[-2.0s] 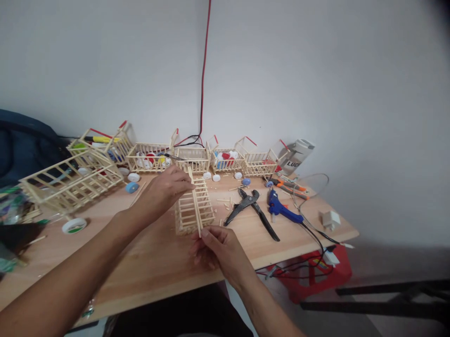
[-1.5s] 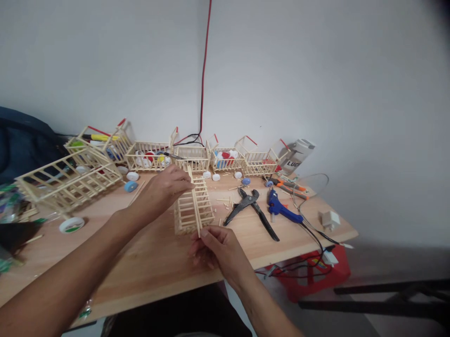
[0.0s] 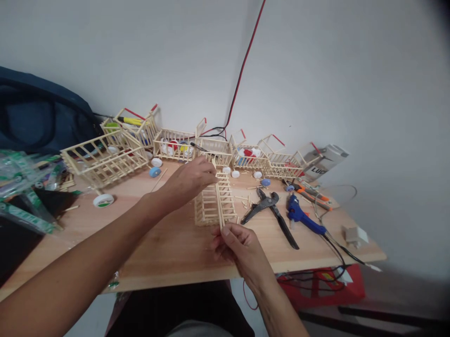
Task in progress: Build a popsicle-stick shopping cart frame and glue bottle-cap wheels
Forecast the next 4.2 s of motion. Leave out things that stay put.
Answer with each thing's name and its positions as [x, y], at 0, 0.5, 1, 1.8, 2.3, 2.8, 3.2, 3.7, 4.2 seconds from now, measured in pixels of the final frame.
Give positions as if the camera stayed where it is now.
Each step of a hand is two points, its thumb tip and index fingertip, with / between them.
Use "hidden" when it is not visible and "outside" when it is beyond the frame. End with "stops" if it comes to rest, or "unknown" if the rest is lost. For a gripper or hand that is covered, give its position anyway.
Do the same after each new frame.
wooden stick: [218, 198] [222, 195] [226, 194] [228, 195] [231, 193] [230, 193] [225, 193] stops
right hand: [221, 227]/[213, 236] [222, 224]/[214, 235] [224, 224]/[214, 234] [229, 221]/[215, 230] [227, 221]/[214, 233] stops

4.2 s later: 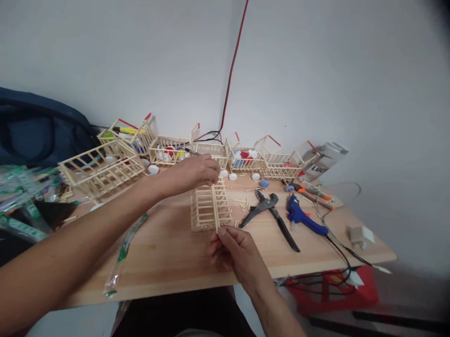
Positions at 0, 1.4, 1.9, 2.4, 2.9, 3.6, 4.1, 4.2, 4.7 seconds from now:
wooden stick: [216, 198] [216, 204] [202, 229] [176, 231] [217, 200] [212, 186] [214, 188] [215, 188] [220, 189]
wooden stick: [214, 198] [214, 205] [200, 232] [148, 230] [139, 199] stops
left hand: [216, 181]/[213, 187] [211, 179]/[203, 185] [176, 209]/[178, 217] [127, 211]/[135, 220] [157, 179]/[159, 184] [228, 189]/[210, 197] [230, 190]/[215, 200] [231, 191]/[215, 201] [229, 190]/[219, 200]
right hand: [218, 227]/[211, 241] [226, 230]/[222, 246] [220, 259]/[217, 279] [206, 262]/[206, 286] [223, 237]/[216, 257] [228, 232]/[228, 234] [222, 227]/[222, 213] [221, 227]/[219, 213] [221, 227]/[218, 216]

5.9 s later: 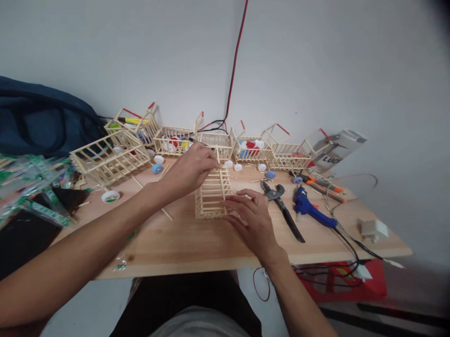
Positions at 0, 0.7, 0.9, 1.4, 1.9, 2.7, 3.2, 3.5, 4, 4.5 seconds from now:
left hand: [214, 166]/[223, 171] [214, 168]/[224, 173] [214, 169]/[225, 174] [216, 170]/[225, 177] [213, 171]/[221, 179] [213, 169]/[221, 178] [222, 169]/[221, 175] [223, 169]/[221, 174] stops
right hand: [225, 214]/[222, 203] [226, 213]/[222, 203] [226, 214]/[222, 204] [225, 214]/[222, 204] [227, 215]/[226, 200] [227, 214]/[225, 204] [228, 214]/[224, 203] [228, 214]/[225, 203] [228, 213]/[225, 203] [231, 214]/[230, 199]

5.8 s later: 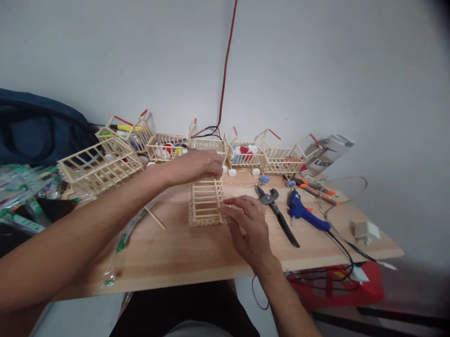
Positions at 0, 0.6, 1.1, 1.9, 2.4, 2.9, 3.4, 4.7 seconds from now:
wooden stick: [217, 189] [216, 188] [216, 188] [214, 189] [227, 157] [195, 160] [197, 159] [229, 159]
black cutting pliers: [269, 199] [269, 199] [269, 199] [269, 199] [269, 199] [266, 200] [334, 193] [294, 205]
left hand: [219, 177]/[220, 184] [219, 175]/[216, 181] [219, 174]/[217, 181] [215, 169]/[213, 176] [201, 168]/[199, 170] [191, 174]/[188, 179] [188, 174]/[184, 179] [216, 185]/[207, 188]
right hand: [232, 217]/[221, 211] [228, 218]/[218, 211] [227, 218]/[218, 211] [237, 217]/[228, 206] [307, 212]/[305, 207] [277, 214]/[275, 214] [319, 210]/[311, 201] [300, 226]/[252, 209]

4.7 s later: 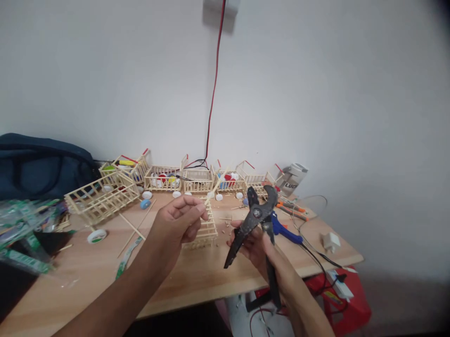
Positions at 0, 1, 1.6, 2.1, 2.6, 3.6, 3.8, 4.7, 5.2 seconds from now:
wooden stick: [215, 188] [242, 200] [245, 224] [202, 181] [266, 238] [239, 217] [240, 222] [243, 207] [247, 216]
black cutting pliers: [259, 217] [234, 229] [236, 240] [248, 225] [252, 220] [264, 228] [269, 231] [259, 248] [242, 249]
left hand: [207, 206]/[201, 209] [226, 220]/[219, 222] [217, 240]/[215, 235] [197, 215]/[193, 213] [254, 259]/[250, 262] [235, 241]/[230, 243] [235, 245]/[232, 246] [227, 230]/[223, 232] [227, 233]/[229, 236]
right hand: [264, 232]/[234, 225] [231, 246]/[236, 226] [230, 254]/[238, 230] [240, 238]/[253, 223] [248, 229]/[253, 229] [264, 250]/[243, 235] [266, 259]/[236, 236] [256, 273]/[247, 251] [243, 279]/[237, 271]

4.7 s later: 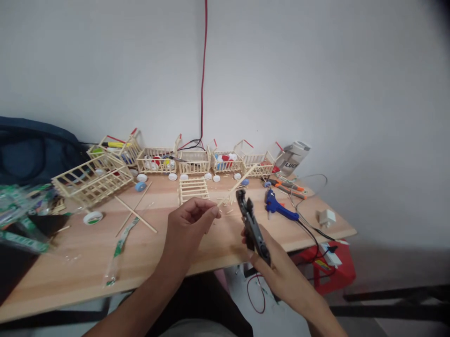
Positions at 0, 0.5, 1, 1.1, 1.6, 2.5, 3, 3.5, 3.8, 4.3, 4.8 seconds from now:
wooden stick: [236, 185] [241, 194] [236, 198] [236, 198] [221, 201] [157, 205] [148, 206] [137, 204] stops
black cutting pliers: [251, 225] [235, 225] [229, 225] [228, 225] [216, 230] [157, 234] [146, 234] [137, 232] [143, 231] [140, 230] [139, 233]
left hand: [219, 208]/[216, 210] [220, 211]/[222, 214] [211, 213]/[218, 214] [210, 214]/[216, 215] [197, 220]/[205, 221] [132, 231]/[142, 231] [116, 234]/[130, 235] [109, 232]/[121, 232] [118, 230]/[127, 229] [113, 232]/[123, 232] [117, 232]/[125, 234]
right hand: [249, 248]/[242, 228] [236, 253]/[231, 246] [230, 250]/[226, 245] [228, 250]/[222, 241] [217, 255]/[211, 246] [161, 256]/[169, 258] [150, 256]/[157, 259] [137, 253]/[148, 253] [144, 251]/[154, 255] [141, 251]/[155, 253] [139, 251]/[154, 256]

